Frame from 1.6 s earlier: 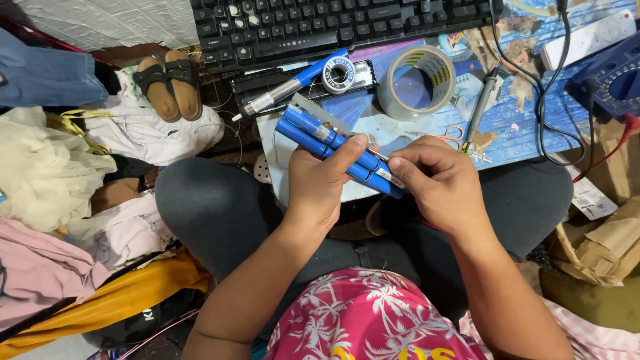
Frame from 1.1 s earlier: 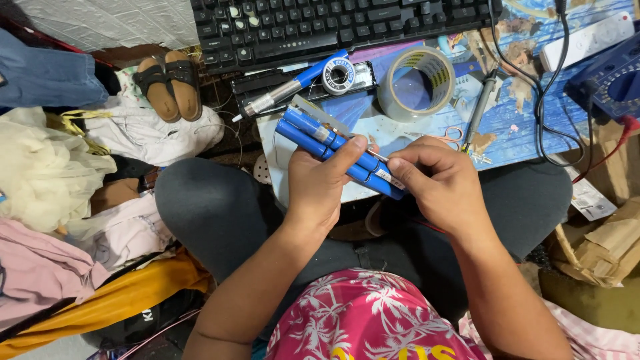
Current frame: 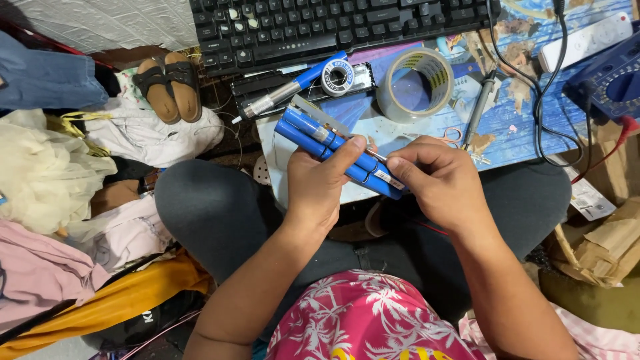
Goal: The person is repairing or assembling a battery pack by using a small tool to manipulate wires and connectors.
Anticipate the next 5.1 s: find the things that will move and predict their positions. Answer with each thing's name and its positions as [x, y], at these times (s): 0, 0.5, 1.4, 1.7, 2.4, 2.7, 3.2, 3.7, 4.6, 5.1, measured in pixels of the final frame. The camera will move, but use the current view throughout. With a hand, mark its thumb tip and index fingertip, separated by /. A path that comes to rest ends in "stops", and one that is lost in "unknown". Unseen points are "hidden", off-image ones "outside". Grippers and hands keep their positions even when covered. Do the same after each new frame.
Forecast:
pink tweezers: [384, 159] [385, 158] [387, 161] [413, 154] [402, 144] [398, 145] [399, 147] [403, 151] [390, 165] [389, 165]
left hand: [368, 137]/[347, 137] [372, 135]/[349, 138] [368, 139]/[348, 139] [368, 137]/[347, 137] [369, 154]/[354, 147] [369, 158]/[354, 149] [362, 161]/[353, 147] [361, 157]/[351, 146] [364, 150]/[352, 139] [365, 147]/[352, 138]
right hand: [391, 161]/[386, 157] [390, 161]/[386, 157] [393, 163]/[386, 159] [400, 163]/[401, 146] [376, 157]/[382, 128] [378, 156]/[385, 123] [379, 155]/[384, 122] [380, 157]/[394, 130] [396, 165]/[391, 160] [394, 164]/[389, 160]

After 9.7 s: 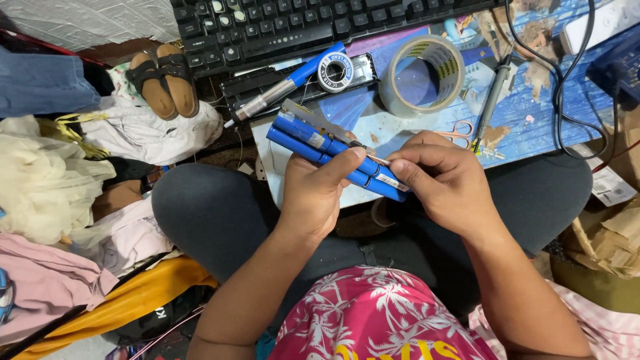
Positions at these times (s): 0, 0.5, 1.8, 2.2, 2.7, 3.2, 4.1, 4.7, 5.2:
blue battery pack: [338, 151] [335, 149] [332, 162] [331, 164] [328, 167] stops
pink tweezers: [387, 163] [393, 160] [383, 175] [384, 179] [382, 182] [381, 182] [377, 183] stops
left hand: [363, 151]/[350, 141] [354, 147]/[345, 137] [339, 161]/[330, 145] [339, 163]/[329, 147] [336, 168]/[327, 152] [336, 170]/[326, 153] [332, 171]/[322, 157] [338, 173]/[326, 160] [338, 173]/[326, 160]
right hand: [393, 162]/[387, 159] [400, 161]/[394, 157] [392, 174]/[385, 167] [392, 178]/[383, 174] [392, 182]/[383, 180] [391, 181]/[383, 178] [385, 184]/[376, 182] stops

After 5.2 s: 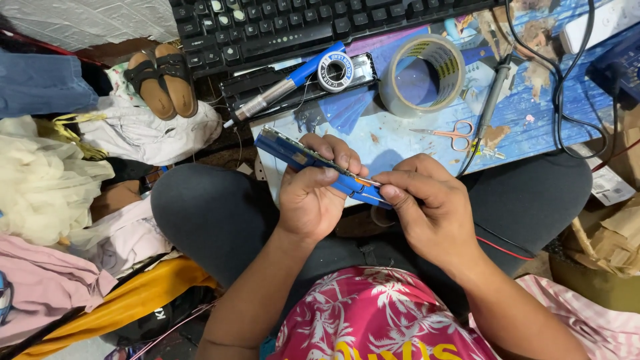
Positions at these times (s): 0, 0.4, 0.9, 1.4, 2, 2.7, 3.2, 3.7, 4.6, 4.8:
pink tweezers: [377, 184] [377, 182] [378, 180] [377, 175] [377, 171] [378, 169] [379, 166] [422, 162] [424, 187] [418, 188]
left hand: [336, 171]/[325, 158] [334, 171]/[324, 157] [337, 166]/[325, 153] [341, 160]/[329, 147] [342, 155]/[333, 142] [343, 154]/[333, 142] [343, 151]/[333, 140] [338, 152]/[326, 139] [325, 155]/[311, 144] [325, 150]/[311, 139]
right hand: [384, 184]/[375, 179] [381, 184]/[374, 176] [382, 182]/[376, 175] [382, 176]/[376, 170] [383, 170]/[376, 167] [385, 167]/[374, 166] [386, 168]/[378, 161] [431, 178]/[418, 178] [408, 194]/[396, 165] [387, 191]/[385, 168]

